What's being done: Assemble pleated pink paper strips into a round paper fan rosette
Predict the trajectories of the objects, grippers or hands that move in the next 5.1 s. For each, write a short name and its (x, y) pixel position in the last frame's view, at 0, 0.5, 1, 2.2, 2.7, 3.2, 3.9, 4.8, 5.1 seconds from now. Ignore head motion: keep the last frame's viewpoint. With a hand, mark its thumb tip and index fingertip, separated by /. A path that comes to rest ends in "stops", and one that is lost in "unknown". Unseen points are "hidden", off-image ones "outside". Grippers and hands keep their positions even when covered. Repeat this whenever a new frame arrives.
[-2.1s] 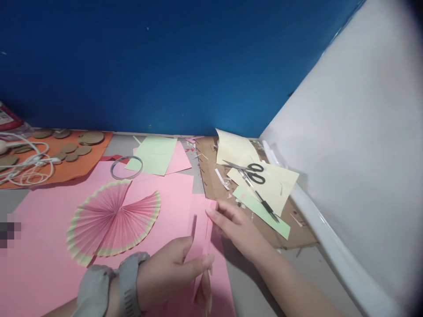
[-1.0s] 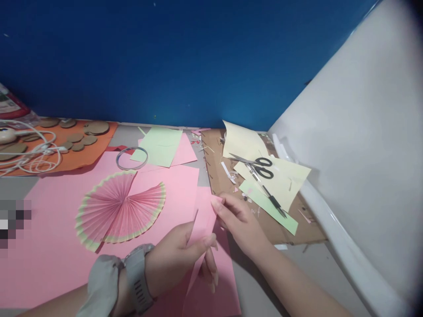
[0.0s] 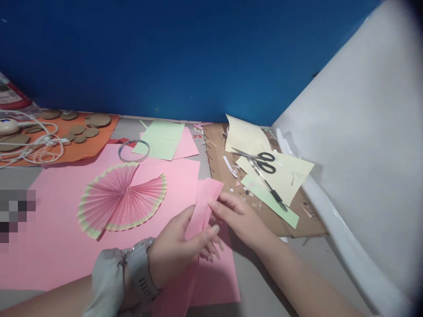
left hand: (220, 225)/(217, 228) (206, 210)/(212, 225) (210, 216)/(217, 227) (218, 228)/(205, 268) (216, 220)/(210, 228) (220, 233)/(205, 255) (215, 217)/(209, 227) (214, 220)/(206, 234) (217, 222)/(210, 239)
right hand: (211, 200)/(209, 210) (209, 216)/(202, 207) (205, 217)/(199, 207) (204, 209)/(209, 215) (213, 197)/(214, 207) (219, 201)/(218, 185) (213, 200)/(215, 202) (218, 190)/(227, 201) (217, 191)/(227, 203)

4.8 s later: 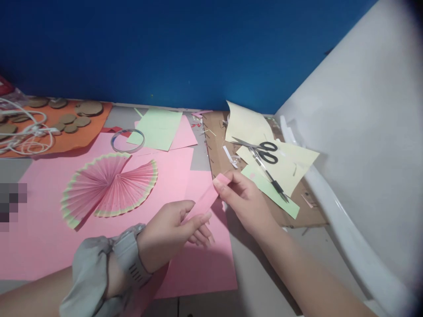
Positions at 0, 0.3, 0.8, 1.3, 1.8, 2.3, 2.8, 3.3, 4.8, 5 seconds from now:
long pink paper strip: (185, 231) (189, 231) (193, 237) (189, 242) (185, 247) (184, 250) (184, 246) (186, 245) (201, 245) (200, 247)
left hand: (211, 211)/(204, 225) (215, 213)/(208, 230) (212, 208)/(211, 223) (209, 207)/(210, 228) (206, 205)/(208, 219) (207, 203)/(209, 222) (206, 202)/(211, 220) (205, 201)/(211, 221) (211, 216)/(193, 231) (211, 218)/(192, 233)
right hand: (216, 181)/(225, 192) (215, 182)/(225, 194) (206, 191)/(218, 200) (208, 187)/(212, 199) (199, 198)/(207, 204) (205, 194)/(210, 203) (204, 194)/(210, 203) (204, 192)/(210, 203) (221, 179)/(226, 195) (221, 178)/(229, 196)

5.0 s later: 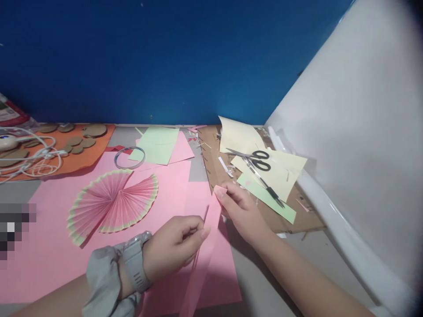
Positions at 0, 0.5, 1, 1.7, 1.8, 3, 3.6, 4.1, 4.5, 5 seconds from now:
long pink paper strip: (201, 257) (192, 259) (189, 261) (192, 254) (192, 253) (193, 250) (192, 249) (192, 243) (190, 242) (187, 241)
left hand: (210, 228)/(193, 243) (208, 225)/(190, 242) (207, 226)/(192, 243) (204, 220)/(193, 239) (204, 220)/(192, 239) (205, 221)/(195, 240) (203, 216)/(199, 237) (202, 214)/(205, 235) (193, 208)/(187, 229) (187, 200)/(182, 219)
right hand: (217, 188)/(225, 205) (220, 187)/(226, 204) (223, 188)/(230, 206) (210, 198)/(223, 215) (210, 197)/(223, 215) (217, 190)/(225, 213) (211, 200)/(214, 220) (196, 225)/(204, 238) (191, 231)/(207, 244) (186, 228)/(205, 238)

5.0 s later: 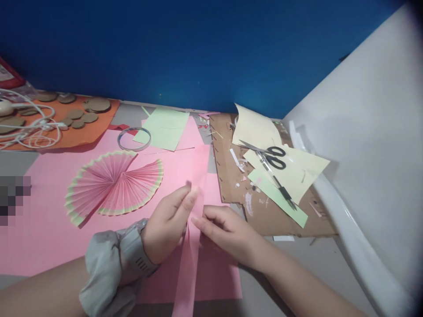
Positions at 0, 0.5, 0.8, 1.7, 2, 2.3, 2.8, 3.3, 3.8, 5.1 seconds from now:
long pink paper strip: (192, 233) (214, 232) (215, 229) (217, 224) (216, 226) (215, 227) (210, 220) (205, 219) (204, 211) (226, 206)
left hand: (196, 190)/(189, 210) (216, 222)/(198, 235) (213, 227)/(198, 236) (219, 223)/(197, 236) (219, 221)/(198, 236) (219, 221)/(198, 237) (216, 211)/(213, 235) (212, 206)/(224, 222) (209, 201)/(212, 220) (220, 231)/(197, 241)
right hand: (193, 220)/(212, 232) (217, 194)/(219, 207) (221, 193)/(223, 207) (228, 187)/(231, 205) (228, 187)/(231, 204) (229, 187)/(233, 206) (221, 193)/(230, 212) (211, 203)/(218, 224) (201, 215)/(215, 227) (224, 191)/(228, 206)

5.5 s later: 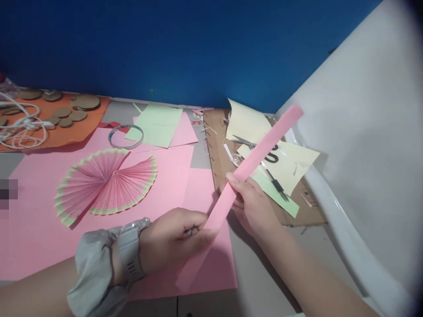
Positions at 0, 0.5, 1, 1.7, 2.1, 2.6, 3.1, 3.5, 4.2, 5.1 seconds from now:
long pink paper strip: (237, 180) (237, 181) (236, 181) (225, 194) (218, 191) (211, 196) (209, 199) (208, 198) (206, 192) (226, 177)
left hand: (216, 232)/(192, 239) (214, 225)/(193, 238) (212, 225)/(193, 238) (212, 218)/(197, 236) (211, 214)/(197, 233) (210, 206)/(219, 225) (210, 206)/(221, 227) (209, 205)/(221, 224) (205, 201)/(206, 220) (211, 212)/(198, 235)
right hand: (225, 175)/(232, 192) (228, 172)/(236, 191) (229, 173)/(236, 194) (232, 171)/(241, 197) (220, 182)/(236, 208) (214, 189)/(227, 212) (209, 196)/(226, 218) (203, 206)/(215, 228) (202, 202)/(209, 226) (219, 183)/(226, 207)

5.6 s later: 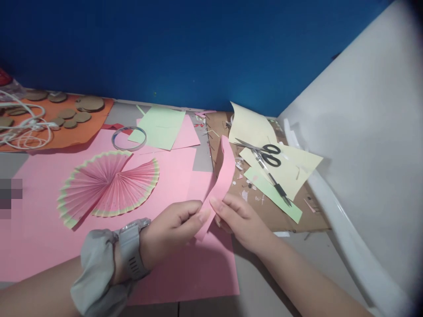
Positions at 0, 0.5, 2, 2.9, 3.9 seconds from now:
long pink paper strip: (224, 179) (218, 181) (192, 201) (185, 193) (196, 202)
left hand: (209, 210)/(201, 232) (209, 207)/(213, 227) (200, 195)/(203, 198) (180, 178)/(194, 182) (201, 195)/(199, 207)
right hand: (208, 202)/(221, 220) (207, 206)/(214, 224) (201, 280)/(220, 275) (209, 200)/(210, 216) (206, 203)/(210, 220)

